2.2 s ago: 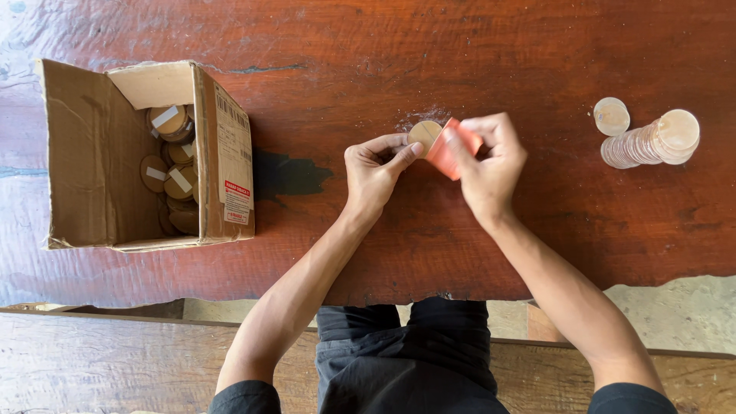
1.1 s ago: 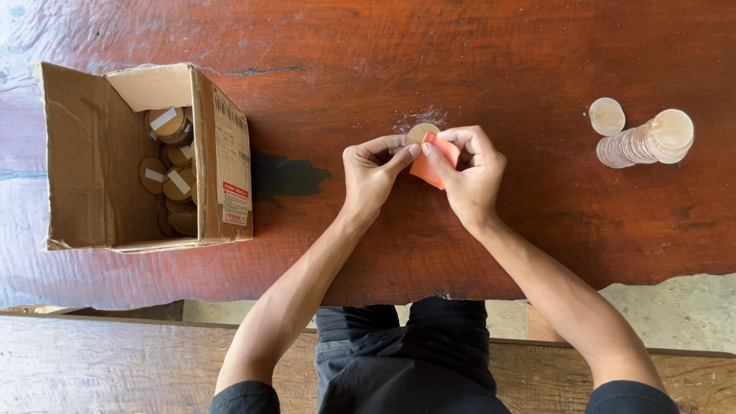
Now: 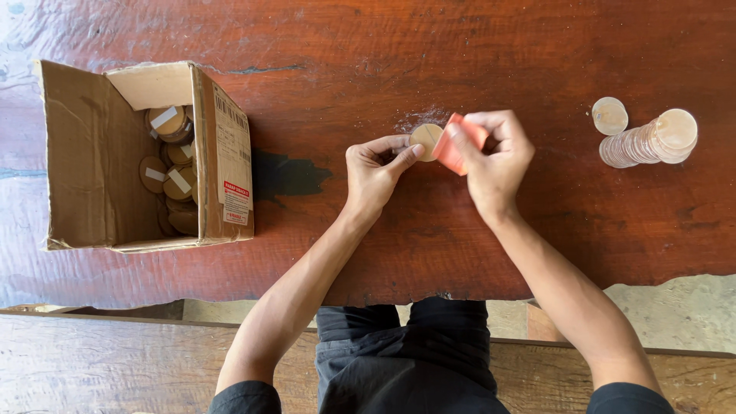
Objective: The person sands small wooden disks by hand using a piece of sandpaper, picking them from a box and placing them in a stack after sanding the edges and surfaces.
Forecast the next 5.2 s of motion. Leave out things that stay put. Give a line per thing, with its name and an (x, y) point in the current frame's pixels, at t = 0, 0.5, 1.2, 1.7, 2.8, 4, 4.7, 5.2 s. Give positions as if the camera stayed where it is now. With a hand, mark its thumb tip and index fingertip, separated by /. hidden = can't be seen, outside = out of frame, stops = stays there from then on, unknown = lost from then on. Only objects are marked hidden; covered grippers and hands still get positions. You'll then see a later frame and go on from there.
folded orange sandpaper: (460, 144) (445, 153) (460, 142) (455, 146) (452, 147) (448, 150) (437, 158) (446, 150)
right hand: (450, 122)/(467, 116) (437, 136)/(452, 130) (452, 121)/(466, 116) (442, 125)/(457, 119) (438, 130)/(457, 124) (442, 131)/(457, 136) (429, 139)/(442, 142) (436, 133)/(451, 133)

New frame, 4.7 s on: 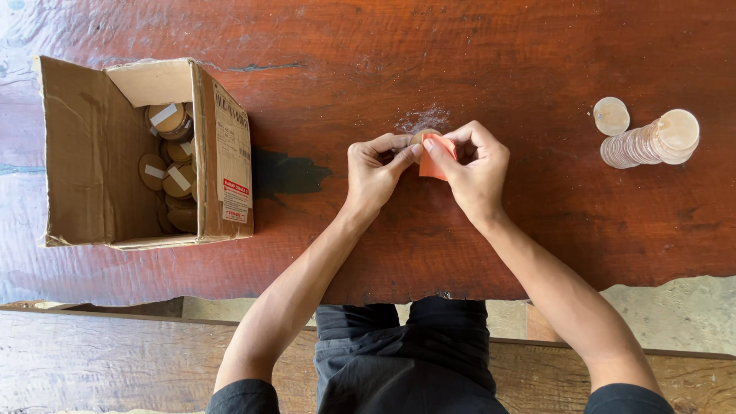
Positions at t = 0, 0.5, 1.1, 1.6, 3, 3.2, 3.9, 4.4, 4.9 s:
folded orange sandpaper: (437, 156) (446, 149) (446, 148) (437, 154) (454, 142) (438, 152) (451, 142) (436, 148) (441, 146)
small round wooden disk: (424, 140) (424, 146) (425, 147) (421, 145) (427, 149) (423, 153) (428, 151) (425, 158) (427, 157)
right hand: (429, 137)/(442, 140) (436, 131)/(451, 132) (436, 133)/(451, 133) (425, 138)/(441, 140) (443, 128)/(458, 128) (421, 144)/(436, 140) (440, 131)/(449, 128) (425, 143)/(431, 138) (430, 139)/(435, 133)

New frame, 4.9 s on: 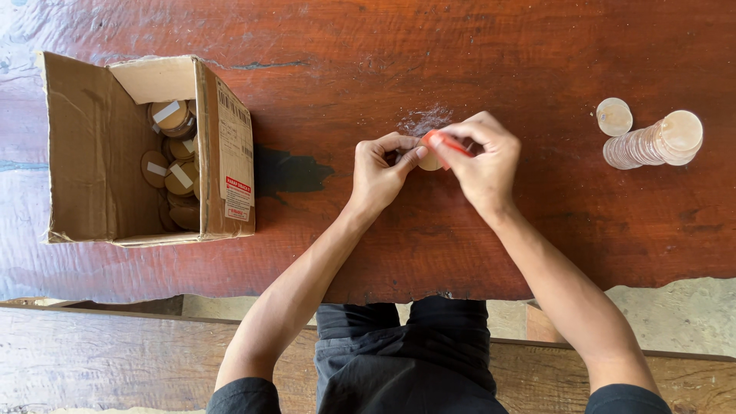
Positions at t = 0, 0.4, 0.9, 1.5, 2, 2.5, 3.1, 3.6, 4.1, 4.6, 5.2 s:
folded orange sandpaper: (445, 145) (450, 142) (456, 137) (443, 150) (456, 140) (453, 140) (444, 148) (452, 137) (471, 112) (459, 132) (458, 134)
small round wooden disk: (430, 156) (431, 155) (433, 155) (431, 160) (435, 158) (434, 158) (434, 162) (435, 158) (504, 113) (623, 96) (620, 124)
left hand: (426, 149)/(427, 146) (426, 151)/(427, 148) (426, 151)/(426, 147) (429, 154)/(428, 152) (428, 154)/(429, 151) (428, 156)/(428, 152) (431, 157)/(429, 155) (429, 154)/(429, 150) (486, 111)/(490, 99) (616, 88)/(611, 83) (613, 121)/(645, 100)
right hand: (434, 138)/(439, 133) (435, 136)/(439, 129) (442, 128)/(447, 123) (424, 144)/(429, 139) (437, 132)/(441, 127) (434, 134)/(438, 130) (422, 143)/(424, 138) (435, 130)/(439, 123) (469, 120)/(469, 110) (457, 124)/(461, 111) (455, 125)/(460, 113)

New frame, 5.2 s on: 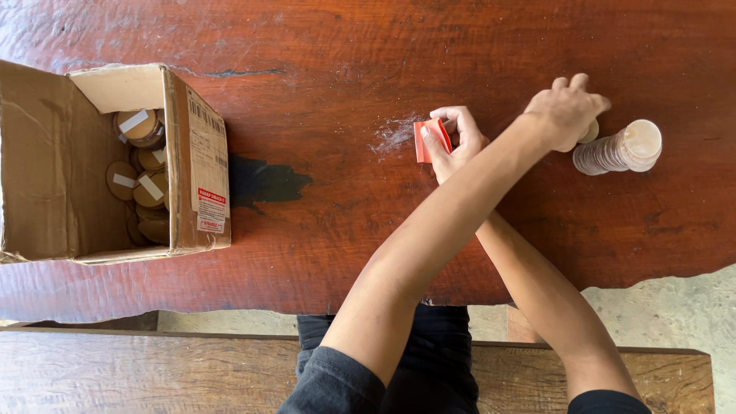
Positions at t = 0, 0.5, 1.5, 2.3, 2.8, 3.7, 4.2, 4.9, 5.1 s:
small round wooden disk: (151, 189) (151, 189) hidden hidden (126, 170) (265, 141) (406, 139) stops
left hand: (580, 125)/(608, 106) (593, 128)/(606, 124) (127, 138)/(130, 143) (133, 207)/(145, 190) (106, 169)/(114, 140) (254, 151)/(244, 145) (396, 145)/(397, 136) (405, 149)/(400, 148) (400, 145)/(396, 147)
right hand: (429, 131)/(433, 119) (430, 132)/(433, 121) (430, 133)/(432, 123) (432, 136)/(434, 127) (428, 136)/(430, 125) (429, 128)/(450, 122) (436, 127)/(449, 109) (428, 138)/(431, 139) (441, 132)/(443, 135)

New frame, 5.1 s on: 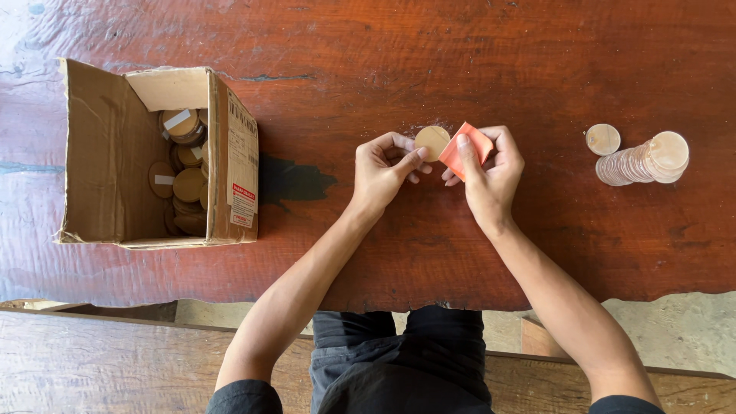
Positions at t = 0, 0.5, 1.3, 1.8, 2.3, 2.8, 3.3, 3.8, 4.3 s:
folded orange sandpaper: (466, 151) (470, 148) (457, 155) (447, 161) (436, 169) (436, 170) (446, 164) (455, 158) (461, 154)
right hand: (465, 135)/(467, 139) (469, 134)/(471, 154) (456, 144)/(459, 162) (446, 150)/(450, 164) (432, 156)/(441, 173) (433, 159)/(443, 177) (445, 151)/(456, 171) (455, 145)/(461, 165) (457, 142)/(465, 163)

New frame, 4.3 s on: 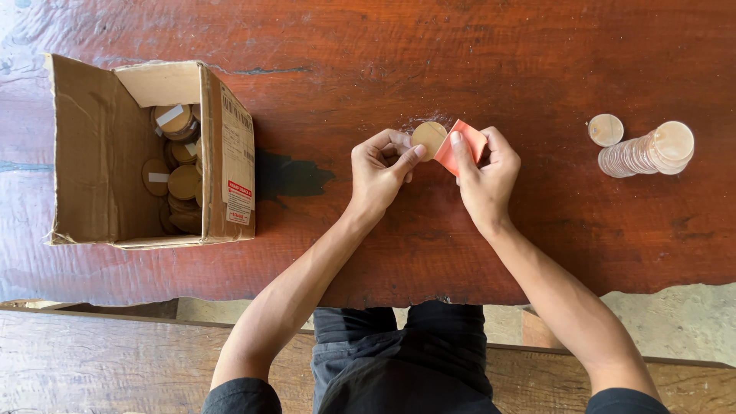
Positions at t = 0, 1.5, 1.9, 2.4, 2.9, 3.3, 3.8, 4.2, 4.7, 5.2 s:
folded orange sandpaper: (461, 147) (439, 159) (437, 159) (450, 150) (463, 142) (461, 142) (463, 141) (463, 140) (450, 149) (441, 154)
right hand: (458, 135)/(465, 156) (432, 148)/(450, 173) (431, 147)/(447, 174) (443, 141)/(459, 163) (459, 131)/(474, 152) (454, 132)/(469, 148) (455, 130)/(471, 148) (455, 128)/(470, 143) (438, 140)/(458, 154) (431, 142)/(449, 158)

